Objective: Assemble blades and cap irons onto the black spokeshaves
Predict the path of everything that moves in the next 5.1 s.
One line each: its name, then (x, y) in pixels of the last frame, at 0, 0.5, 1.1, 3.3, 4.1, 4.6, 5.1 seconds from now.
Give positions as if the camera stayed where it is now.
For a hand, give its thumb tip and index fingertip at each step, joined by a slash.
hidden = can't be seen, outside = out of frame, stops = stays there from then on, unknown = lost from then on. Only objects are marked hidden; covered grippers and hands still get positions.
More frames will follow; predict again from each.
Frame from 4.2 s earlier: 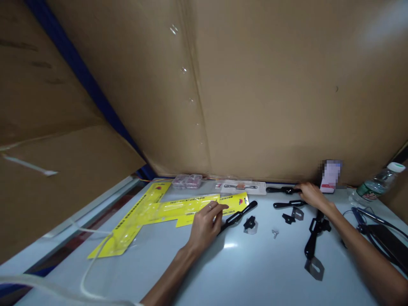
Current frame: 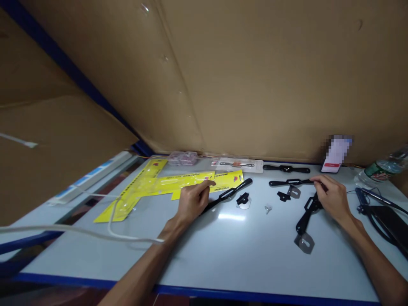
left hand: (215, 186)/(211, 186) (215, 179)/(210, 179) (223, 181)/(219, 176) unknown
right hand: (317, 183)/(310, 183) (322, 176)/(314, 174) (311, 171)/(315, 162) (296, 184)/(300, 174) unknown

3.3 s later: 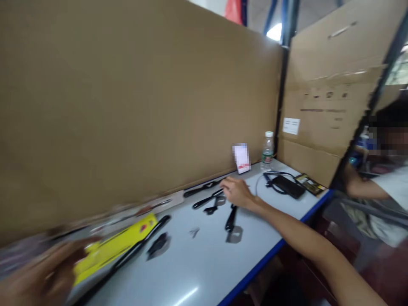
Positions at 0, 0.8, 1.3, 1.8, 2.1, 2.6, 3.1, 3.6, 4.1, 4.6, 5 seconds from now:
black spokeshave body: (129, 256) (129, 256) (129, 256) (132, 251) (135, 249) (131, 253) (134, 251) (149, 249) (154, 250) (151, 247) (151, 248)

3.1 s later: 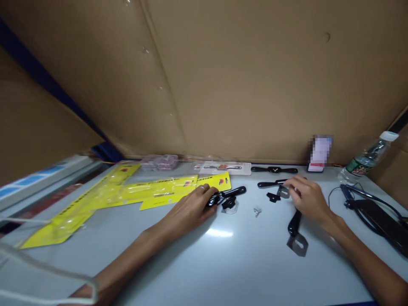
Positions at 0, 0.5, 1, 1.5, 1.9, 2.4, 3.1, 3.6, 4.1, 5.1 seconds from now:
black spokeshave body: (215, 199) (224, 203) (227, 207) (225, 203) (225, 204) (226, 202) (229, 208) (235, 213) stops
black cap iron: (229, 202) (229, 202) (229, 202) (229, 202) (229, 202) (229, 202) (243, 219) (252, 223) (257, 232) (267, 241)
left hand: (214, 204)/(218, 197) (221, 208)/(228, 196) (226, 211)/(231, 199) (225, 208)/(227, 197) (226, 209)/(227, 197) (225, 207)/(227, 197) (224, 214)/(234, 202) (227, 217)/(238, 206) (229, 220)/(236, 209) (230, 219)/(236, 209)
right hand: (292, 187)/(284, 187) (262, 214)/(263, 218) (271, 215)/(271, 216) (268, 216)/(270, 219) (268, 215)/(270, 217) (277, 197)/(275, 200) (251, 232)/(242, 220) (265, 221)/(261, 224) (259, 238)/(255, 232) (266, 221)/(271, 231)

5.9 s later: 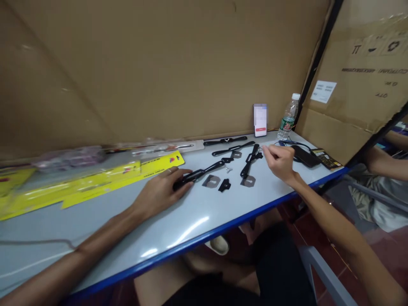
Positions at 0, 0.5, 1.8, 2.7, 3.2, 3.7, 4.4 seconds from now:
left hand: (191, 181)/(192, 173) (195, 178)/(192, 170) (195, 179)/(191, 173) (189, 181)/(187, 179) (186, 183)/(188, 182) (186, 181)/(190, 180) (181, 180)/(188, 181)
right hand: (264, 144)/(278, 159) (303, 268)/(327, 281) (271, 227)/(280, 235) (226, 146)/(228, 152) (209, 167)/(206, 166) (212, 172)/(213, 173) (219, 168)/(216, 172)

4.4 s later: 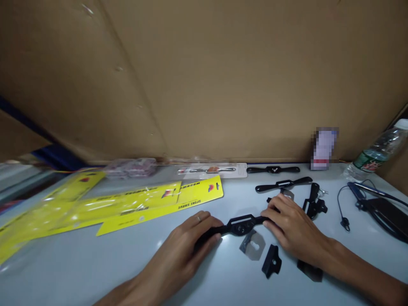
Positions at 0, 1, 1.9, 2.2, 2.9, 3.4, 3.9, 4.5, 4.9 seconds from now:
slotted steel blade: (252, 245) (253, 246) (253, 226) (244, 236) (249, 229) (244, 239) (243, 234) (243, 233) (240, 235)
left hand: (217, 231)/(224, 231) (217, 234)/(218, 238) (217, 237)/(221, 241) (218, 237)/(220, 242) (220, 238)/(221, 244) (221, 239)/(223, 245) (219, 244)/(223, 247) (218, 243)/(228, 243) (216, 243)/(229, 236)
right hand: (266, 219)/(261, 222) (256, 255)/(259, 244) (263, 227)/(250, 231) (251, 252)/(245, 257) (256, 239)/(254, 241) (253, 249)/(254, 254) (246, 241)/(247, 246) (250, 240)/(248, 250) (254, 242)/(243, 248)

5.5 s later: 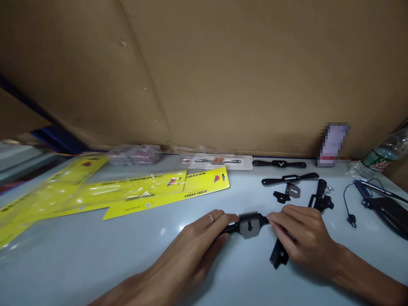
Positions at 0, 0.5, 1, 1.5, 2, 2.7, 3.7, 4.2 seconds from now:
left hand: (225, 231)/(242, 224) (217, 235)/(250, 229) (216, 237)/(251, 233) (214, 237)/(250, 236) (215, 239)/(249, 236) (206, 256)/(251, 233) (201, 261)/(252, 229) (200, 252)/(250, 232)
right hand: (276, 218)/(268, 224) (277, 218)/(269, 224) (274, 221)/(266, 227) (267, 227)/(260, 235) (259, 234)/(253, 242) (260, 232)/(253, 243) (261, 230)/(256, 247) (287, 226)/(282, 232)

